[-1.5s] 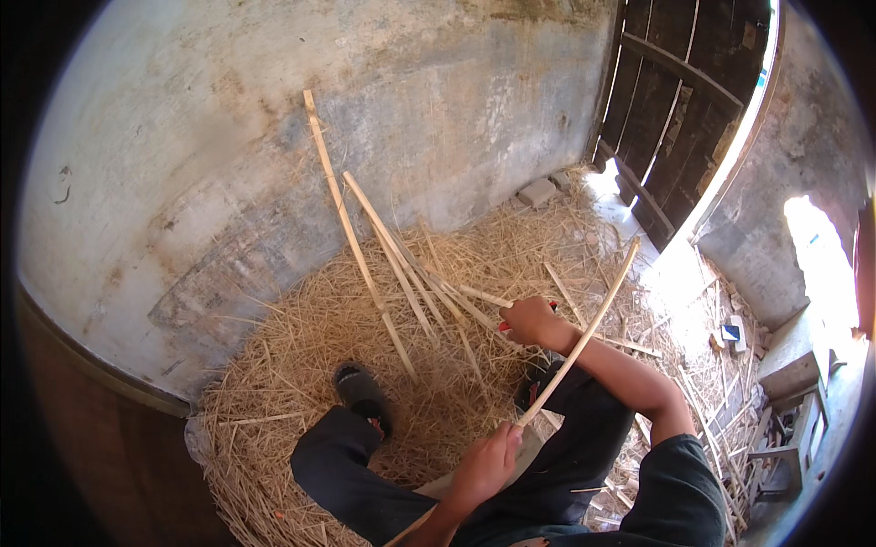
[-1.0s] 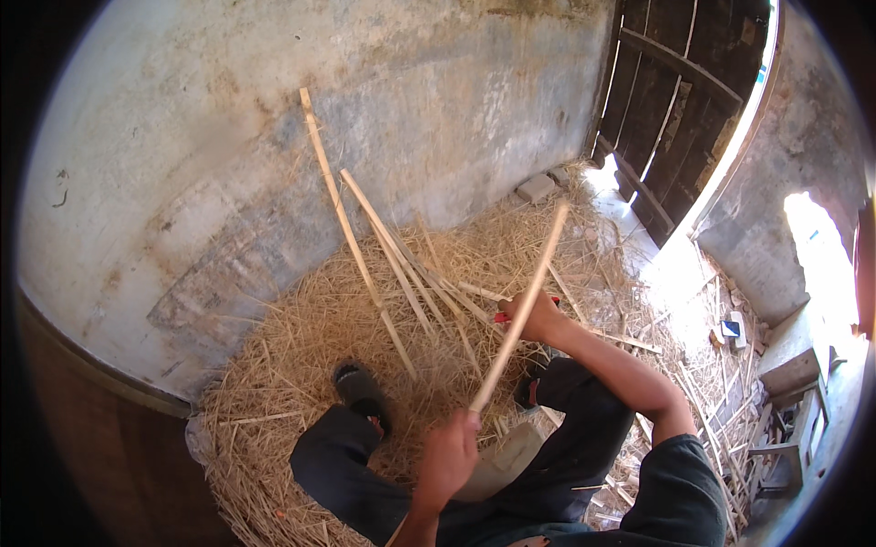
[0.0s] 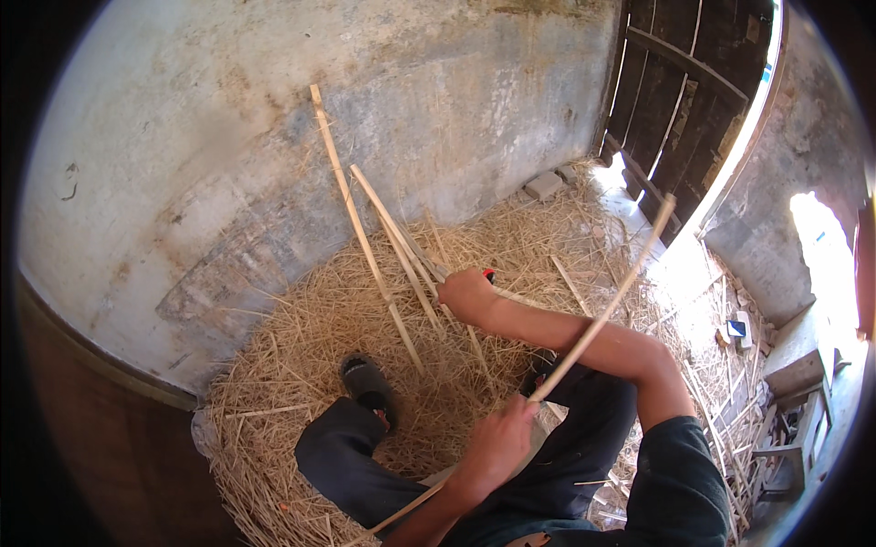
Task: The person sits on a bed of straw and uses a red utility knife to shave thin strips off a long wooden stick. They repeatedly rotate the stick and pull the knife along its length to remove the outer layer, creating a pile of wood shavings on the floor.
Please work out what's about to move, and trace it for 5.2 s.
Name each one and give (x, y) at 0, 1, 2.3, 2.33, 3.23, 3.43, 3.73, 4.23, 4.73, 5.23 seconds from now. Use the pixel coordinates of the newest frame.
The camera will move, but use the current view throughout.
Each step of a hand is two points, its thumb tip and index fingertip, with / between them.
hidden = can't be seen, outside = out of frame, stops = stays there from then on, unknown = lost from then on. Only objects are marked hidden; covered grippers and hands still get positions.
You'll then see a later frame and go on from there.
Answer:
long wooden stick: (550, 383) (484, 350) (445, 313) (454, 315) (488, 297) (488, 296) (486, 292) (481, 292) (499, 325) (489, 305)
red utility knife: (489, 275) (508, 259) (548, 229) (556, 235) (521, 346) (492, 381) (486, 381) (484, 372) (602, 240) (490, 381)
left hand: (530, 409)/(521, 410) (472, 384)/(467, 388) (403, 413)/(430, 438) (410, 411)/(435, 438) (464, 401)/(461, 414) (470, 401)/(463, 410) (472, 397)/(459, 404) (460, 392)/(455, 402) (467, 421)/(462, 436) (483, 406)/(458, 411)
right hand: (461, 303)/(459, 299) (482, 286)/(483, 285) (536, 219)/(519, 234) (538, 230)/(519, 243) (508, 361)/(509, 329) (484, 397)/(487, 363) (479, 395)/(482, 361) (478, 384)/(483, 357) (582, 251)/(581, 240) (481, 395)/(484, 367)

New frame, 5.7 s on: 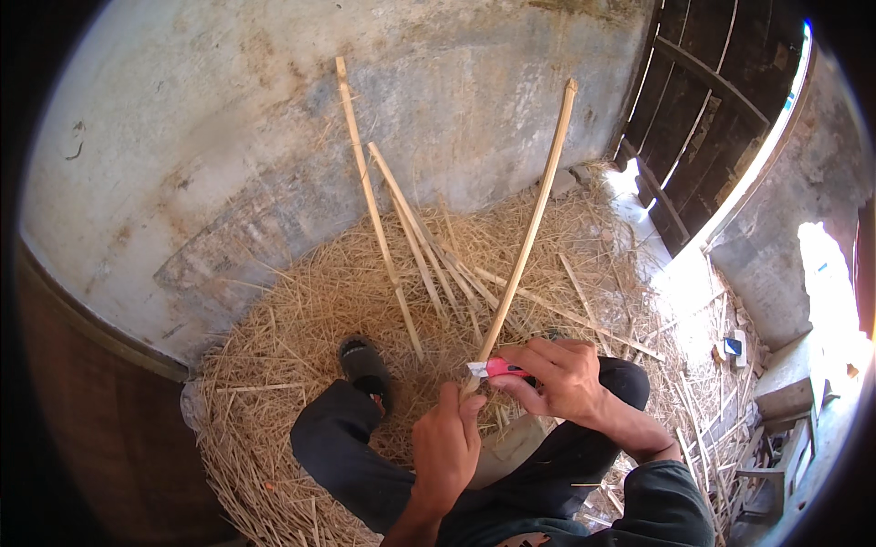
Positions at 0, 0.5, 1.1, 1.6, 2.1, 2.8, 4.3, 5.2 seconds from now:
long wooden stick: (505, 304) (518, 349) (504, 312) (507, 311) (505, 312) (506, 360) (480, 363) (460, 318)
red utility knife: (504, 368) (617, 209) (507, 368) (512, 371) (510, 362) (582, 216) (589, 225) (554, 265)
left hand: (477, 393)/(463, 404) (472, 431)/(465, 441) (465, 397)/(465, 390) (474, 399)/(467, 391) (468, 409)/(464, 405) (454, 450)/(455, 451) (434, 441)/(434, 437) (426, 403)/(442, 400)
right hand: (497, 378)/(502, 353) (603, 213)/(606, 206) (495, 384)/(499, 355) (499, 385)/(506, 356) (508, 365)/(513, 338) (581, 217)/(579, 222) (563, 223)/(566, 240) (541, 274)/(544, 254)

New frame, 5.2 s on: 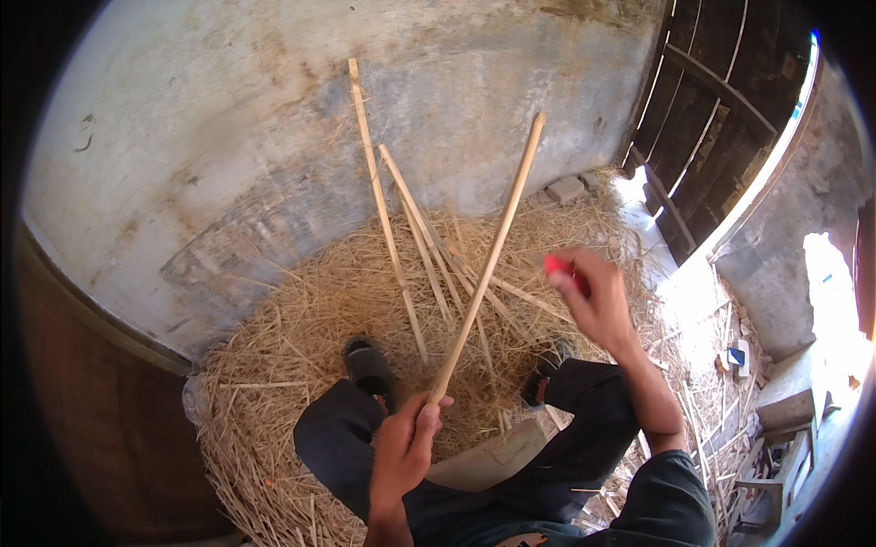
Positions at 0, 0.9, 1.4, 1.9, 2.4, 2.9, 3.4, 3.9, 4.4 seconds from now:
long wooden stick: (468, 321) (500, 299) (500, 300) (518, 326) (515, 331) (514, 334) (516, 336) (509, 341) (523, 363)
red utility knife: (563, 271) (502, 375) (502, 368) (583, 280) (576, 287) (573, 301) (567, 294) (564, 286) (603, 223)
left hand: (431, 404)/(447, 402) (464, 392)/(472, 390) (468, 390)/(468, 388) (477, 412)/(476, 416) (467, 423)/(466, 433) (465, 423)/(464, 432) (466, 428)/(464, 431) (459, 435)/(459, 437) (460, 455)/(461, 461)
right hand: (549, 279)/(553, 260) (496, 387)/(498, 357) (495, 383)/(499, 355) (568, 280)/(575, 264) (561, 293)/(570, 273) (554, 309)/(559, 285) (553, 304)/(560, 281) (554, 290)/(559, 273) (606, 229)/(596, 232)

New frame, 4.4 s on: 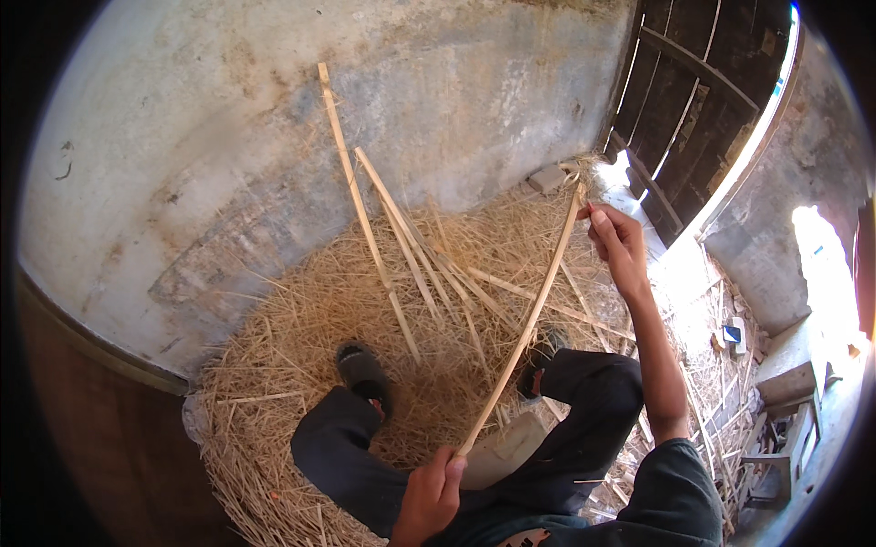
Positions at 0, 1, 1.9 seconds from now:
long wooden stick: (515, 358) (495, 344) (513, 369)
red utility knife: (587, 212) (535, 309) (589, 228)
left hand: (457, 455)/(459, 461) (449, 441)/(455, 456) (453, 472)/(457, 469)
right hand: (590, 218)/(580, 221) (526, 321)/(528, 301) (580, 231)/(586, 221)

